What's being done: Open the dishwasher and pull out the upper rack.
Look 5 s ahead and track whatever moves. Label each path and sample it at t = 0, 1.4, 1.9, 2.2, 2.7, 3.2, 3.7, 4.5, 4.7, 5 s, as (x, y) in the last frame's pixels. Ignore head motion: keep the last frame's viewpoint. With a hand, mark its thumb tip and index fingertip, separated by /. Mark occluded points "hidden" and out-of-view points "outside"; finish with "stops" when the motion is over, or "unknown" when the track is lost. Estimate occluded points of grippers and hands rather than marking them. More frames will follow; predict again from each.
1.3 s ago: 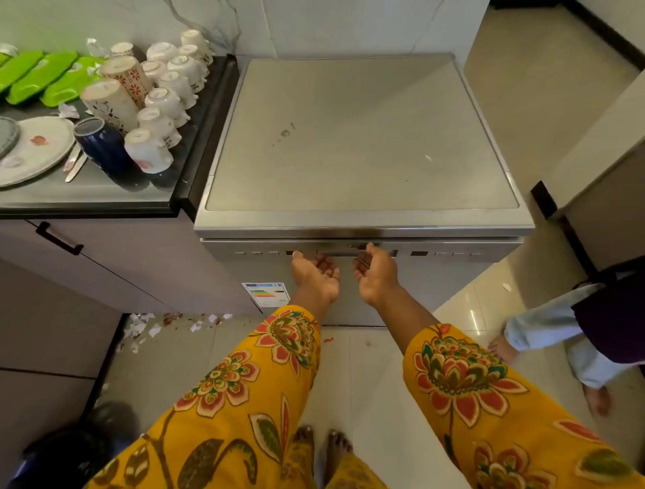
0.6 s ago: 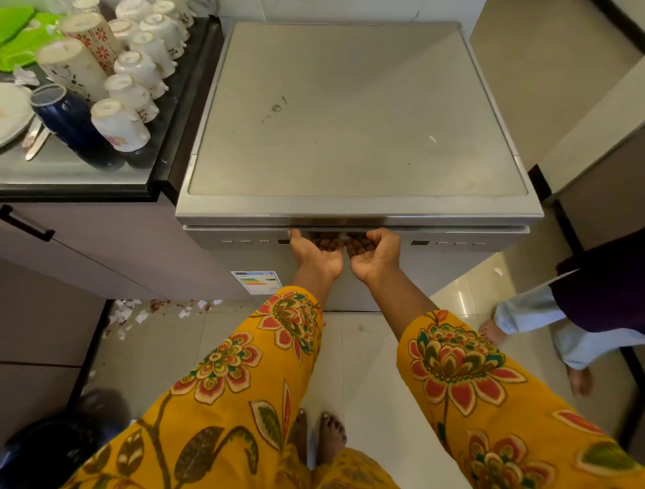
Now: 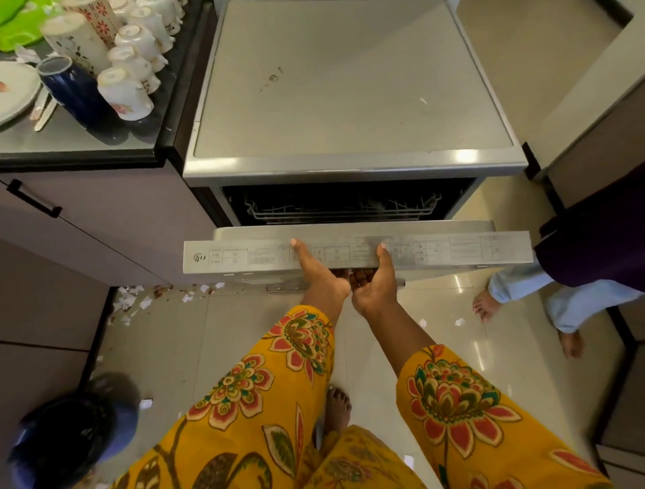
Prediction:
stainless steel dishwasher door: (355, 258) (349, 356) (350, 357) (350, 355) (348, 360) (345, 366) stops
left hand: (302, 234)/(330, 241) (326, 437)/(322, 450) (352, 462)/(342, 431) (344, 474)/(342, 424) outside/(344, 429) (351, 477)/(342, 471) outside (339, 465)/(336, 431) (325, 429)/(331, 404) (322, 378)/(327, 362)
right hand: (374, 243)/(362, 248) (372, 433)/(428, 448) (360, 468)/(368, 424) (376, 487)/(367, 431) outside/(370, 440) (364, 483)/(357, 450) (357, 481)/(355, 454) (349, 469)/(345, 453) (348, 428)/(340, 416) (333, 371)/(339, 370)

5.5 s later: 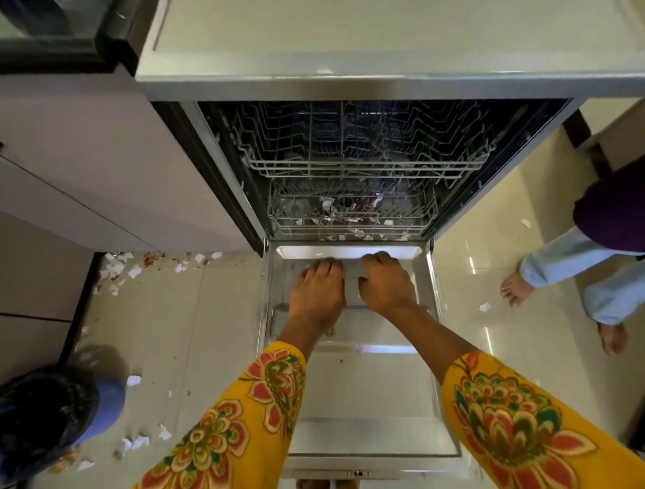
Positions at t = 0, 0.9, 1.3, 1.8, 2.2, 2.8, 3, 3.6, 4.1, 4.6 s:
grey wire upper dishwasher rack: (363, 136) (359, 148) (364, 155) (363, 167) (366, 184) (368, 207) (366, 214) (371, 224) (364, 227) (364, 227)
left hand: (338, 272)/(338, 256) (342, 184)/(329, 156) (342, 202)/(329, 173) (339, 249)/(327, 214) (332, 290)/(331, 264) (319, 330)/(330, 307) (318, 341)/(326, 319) (321, 349)/(330, 330) (327, 344)/(323, 325) (235, 300)/(231, 285)
right hand: (361, 276)/(364, 253) (378, 188)/(384, 157) (394, 195)/(386, 176) (395, 235)/(384, 223) (398, 273)/(392, 267) (392, 315)/(397, 306) (391, 328)/(394, 328) (393, 339)/(397, 334) (370, 335)/(377, 333) (260, 298)/(273, 297)

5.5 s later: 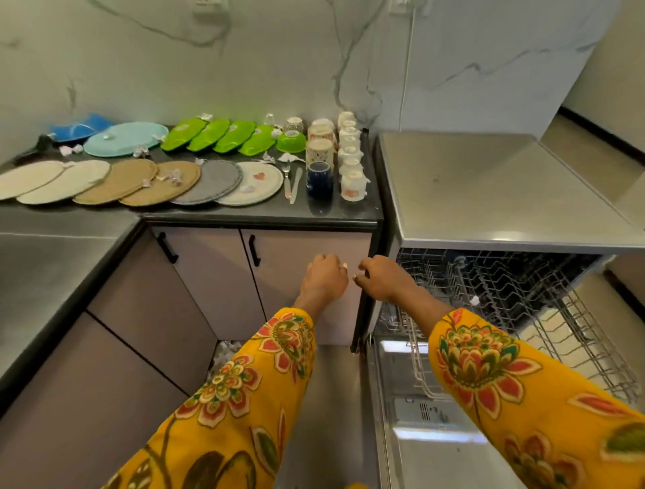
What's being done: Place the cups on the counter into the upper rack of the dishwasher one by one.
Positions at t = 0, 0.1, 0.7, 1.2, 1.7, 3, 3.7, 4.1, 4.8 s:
white teacup with pink motif: (354, 186) (354, 186) (354, 186) (355, 184) (358, 190) (462, 313) (452, 362) (449, 371) (453, 369)
left hand: (342, 263)/(335, 265) (337, 251)/(331, 253) (337, 192)/(335, 199) (347, 177)/(344, 177) (353, 185)/(353, 180) (456, 306)/(458, 304) (445, 357)/(446, 351) (441, 368)/(441, 361) (448, 372)/(449, 365)
right hand: (354, 273)/(362, 270) (349, 263)/(356, 255) (348, 208)/(356, 205) (347, 186)/(371, 175) (349, 191)/(373, 183) (451, 313)/(480, 315) (439, 364)/(463, 365) (437, 376)/(460, 374) (446, 371)/(466, 372)

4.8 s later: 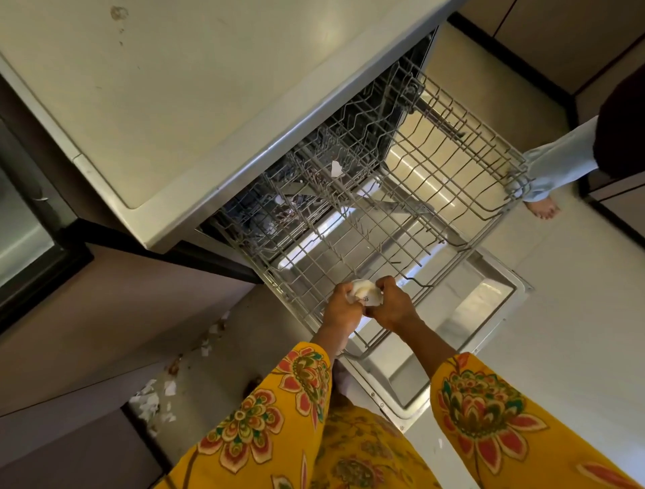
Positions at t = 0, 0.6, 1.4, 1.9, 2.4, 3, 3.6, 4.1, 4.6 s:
left hand: (361, 304)/(356, 288) (360, 306)/(365, 280) (357, 294)/(357, 284) (360, 300)/(365, 284) (329, 298)/(326, 274) (152, 305)/(185, 297) outside outside outside
right hand: (359, 310)/(377, 285) (370, 296)/(374, 277) (362, 297)/(374, 281) (363, 298)/(374, 281) (350, 287)/(355, 264) (194, 318)/(203, 304) outside outside outside

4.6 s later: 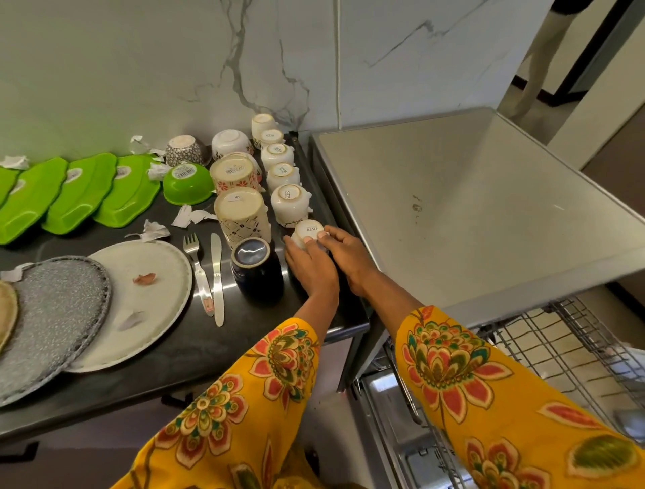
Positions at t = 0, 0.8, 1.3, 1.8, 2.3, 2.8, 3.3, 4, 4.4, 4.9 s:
white teacup with patterned rim: (308, 236) (492, 321) (533, 384) (486, 409) (469, 404) (463, 410) stops
left hand: (305, 238)/(284, 235) (502, 336)/(465, 316) (545, 392)/(519, 378) (491, 411)/(475, 399) (470, 407)/(459, 397) (462, 412)/(450, 401) (464, 408)/(453, 406) (464, 405)/(462, 405) (458, 407)/(469, 414) (432, 389)/(441, 391)
right hand: (319, 234)/(322, 226) (515, 324)/(511, 324) (557, 381)/(560, 389) (503, 402)/(501, 401) (483, 401)/(482, 397) (477, 405)/(475, 402) (476, 401)/(474, 403) (493, 400)/(490, 401) (505, 407)/(503, 418) (473, 396)/(469, 412)

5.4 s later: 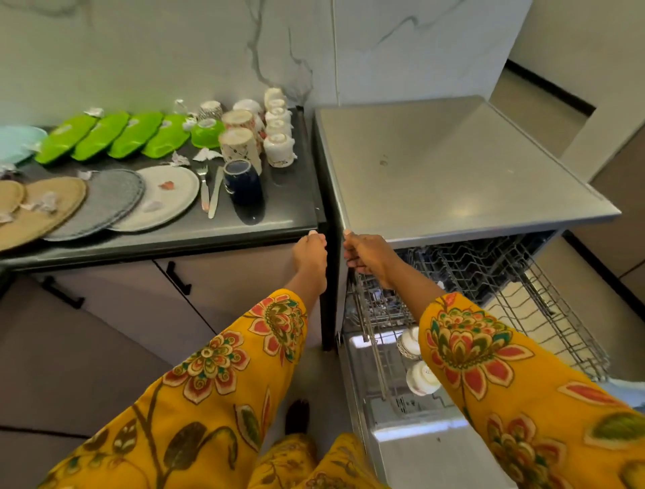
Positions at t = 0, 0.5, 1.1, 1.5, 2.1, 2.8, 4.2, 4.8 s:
white teacup with dark markings: (279, 150) (279, 150) (279, 147) (282, 149) (306, 181) (407, 232) (406, 303) (403, 311)
left hand: (316, 234)/(328, 239) (283, 182)/(293, 190) (277, 146)/(262, 153) (276, 146)/(262, 150) (301, 180)/(285, 182) (408, 232)/(380, 223) (405, 301)/(403, 294) (403, 309)/(398, 306)
right hand: (346, 230)/(340, 248) (313, 178)/(308, 197) (291, 141)/(290, 145) (290, 142)/(291, 144) (317, 176)/(315, 177) (428, 219)/(425, 225) (422, 303)/(416, 299) (415, 311)/(411, 309)

